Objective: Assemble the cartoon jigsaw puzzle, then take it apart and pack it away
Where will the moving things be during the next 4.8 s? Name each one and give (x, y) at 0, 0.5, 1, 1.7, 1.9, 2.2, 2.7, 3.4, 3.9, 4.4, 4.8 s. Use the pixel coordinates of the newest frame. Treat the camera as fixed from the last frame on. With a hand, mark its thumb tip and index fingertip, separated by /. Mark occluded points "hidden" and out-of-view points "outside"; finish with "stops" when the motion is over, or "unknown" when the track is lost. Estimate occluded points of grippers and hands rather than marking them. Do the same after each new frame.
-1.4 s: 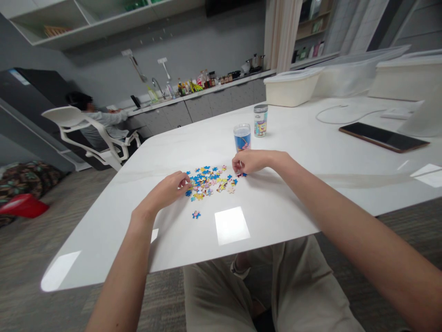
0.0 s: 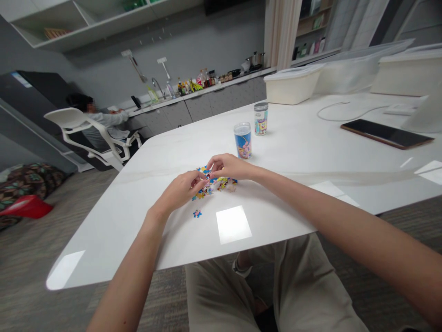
left hand: (206, 181)/(205, 184) (206, 172)/(203, 180) (203, 167)/(201, 173) (186, 182)/(181, 184) (187, 176)/(184, 180) (191, 175)/(188, 179) (203, 211)/(198, 206) (198, 188)/(200, 182) (193, 169)/(194, 164) (201, 170)/(203, 162) (189, 160)/(201, 161)
right hand: (212, 177)/(208, 172) (209, 177)/(207, 171) (210, 174)/(209, 163) (228, 170)/(224, 170) (227, 173)/(223, 173) (234, 192)/(232, 187) (230, 166)/(226, 170) (210, 181)/(211, 170) (206, 181)/(204, 174) (213, 171)/(212, 163) (202, 176)/(197, 172)

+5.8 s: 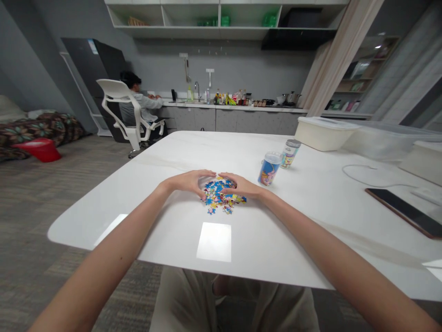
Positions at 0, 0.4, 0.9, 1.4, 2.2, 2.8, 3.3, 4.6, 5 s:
left hand: (208, 198)/(217, 177) (209, 197)/(217, 185) (213, 188)/(214, 185) (218, 196)/(222, 186) (205, 183)/(206, 180) (203, 179)/(203, 180) stops
right hand: (221, 192)/(217, 176) (220, 199)/(216, 181) (226, 187)/(219, 182) (221, 198)/(216, 181) (227, 192)/(222, 186) (227, 186)/(222, 185) (224, 197)/(222, 193) (232, 186)/(225, 181) (228, 184)/(222, 181)

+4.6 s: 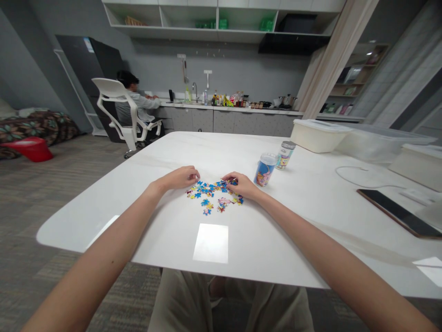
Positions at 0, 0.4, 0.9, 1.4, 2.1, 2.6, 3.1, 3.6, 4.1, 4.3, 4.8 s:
left hand: (198, 179)/(199, 181) (199, 179)/(199, 180) (199, 179)/(199, 180) (199, 179)/(200, 180) (199, 179)/(199, 180) (199, 179)/(199, 180) (195, 185)/(195, 179) (202, 190)/(201, 182) (191, 192)/(190, 182) (199, 197)/(197, 186) (202, 200)/(200, 188)
right hand: (228, 186)/(221, 181) (224, 184)/(218, 181) (226, 184)/(219, 183) (226, 183)/(221, 179) (226, 180)/(222, 182) (225, 182)/(221, 183) (241, 176)/(235, 177) (230, 185)/(226, 184) (231, 185)/(226, 183) (231, 182)/(227, 182) (233, 205)/(220, 185)

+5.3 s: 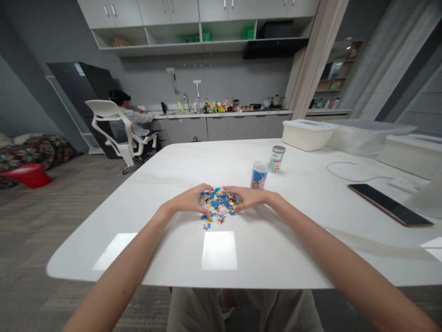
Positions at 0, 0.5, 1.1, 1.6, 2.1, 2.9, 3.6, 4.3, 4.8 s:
left hand: (211, 215)/(214, 193) (216, 211)/(221, 197) (218, 205)/(223, 199) (215, 198)/(216, 202) (215, 197)/(215, 204) (207, 197)/(210, 192) (221, 206)/(220, 190) (221, 205)/(221, 187) (223, 204)/(222, 185)
right hand: (231, 212)/(219, 194) (238, 209)/(222, 194) (220, 212)/(219, 190) (224, 203)/(215, 198) (224, 202)/(216, 199) (224, 199)/(221, 189) (219, 206)/(216, 192) (218, 205)/(217, 197) (219, 202)/(218, 194)

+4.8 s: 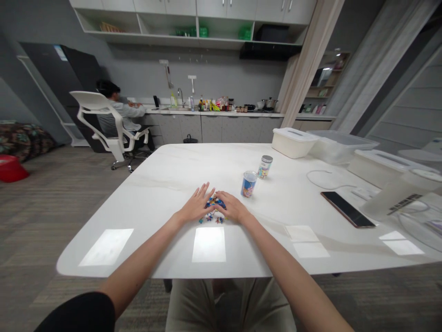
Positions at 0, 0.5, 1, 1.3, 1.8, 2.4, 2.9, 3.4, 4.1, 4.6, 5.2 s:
left hand: (217, 208)/(216, 190) (219, 210)/(219, 194) (219, 211)/(220, 194) (218, 210)/(220, 195) (217, 207)/(220, 196) (212, 202)/(215, 191) (215, 211)/(214, 196) (206, 226)/(208, 195) (204, 216)/(205, 192) (204, 214)/(204, 206) (206, 211)/(203, 206)
right hand: (214, 207)/(213, 199) (213, 207)/(212, 201) (213, 207)/(212, 202) (215, 205)/(212, 202) (217, 203)/(212, 203) (219, 200)/(215, 202) (224, 194)/(215, 197) (219, 200)/(215, 199) (218, 212)/(213, 202) (218, 211)/(212, 203) (219, 209)/(214, 202)

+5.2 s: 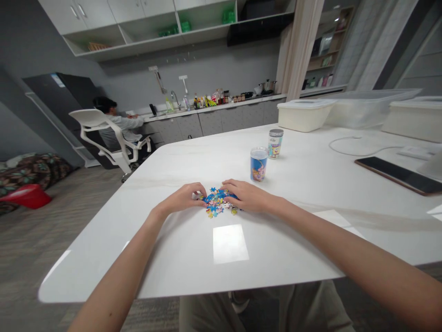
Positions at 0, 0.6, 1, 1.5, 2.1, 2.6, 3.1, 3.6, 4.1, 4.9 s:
blue cartoon puzzle canister: (258, 164) (257, 163) (238, 170) (237, 171) (229, 181) (229, 179) (241, 168) (240, 170) (241, 170) (237, 170)
left hand: (209, 204)/(206, 199) (207, 196)/(204, 196) (205, 192)/(205, 192) (204, 191)/(206, 192) (216, 185)/(216, 185) (207, 179)/(209, 179) (193, 202)/(192, 200) (196, 201)/(195, 200) (198, 197)/(196, 197) (203, 191)/(201, 191)
right hand: (224, 199)/(218, 192) (246, 166)/(259, 148) (237, 181)/(237, 166) (237, 182)/(235, 166) (236, 188)/(226, 172) (233, 189)/(227, 165) (234, 175)/(242, 161) (234, 179)/(242, 170) (234, 179)/(243, 170) (233, 183)/(236, 168)

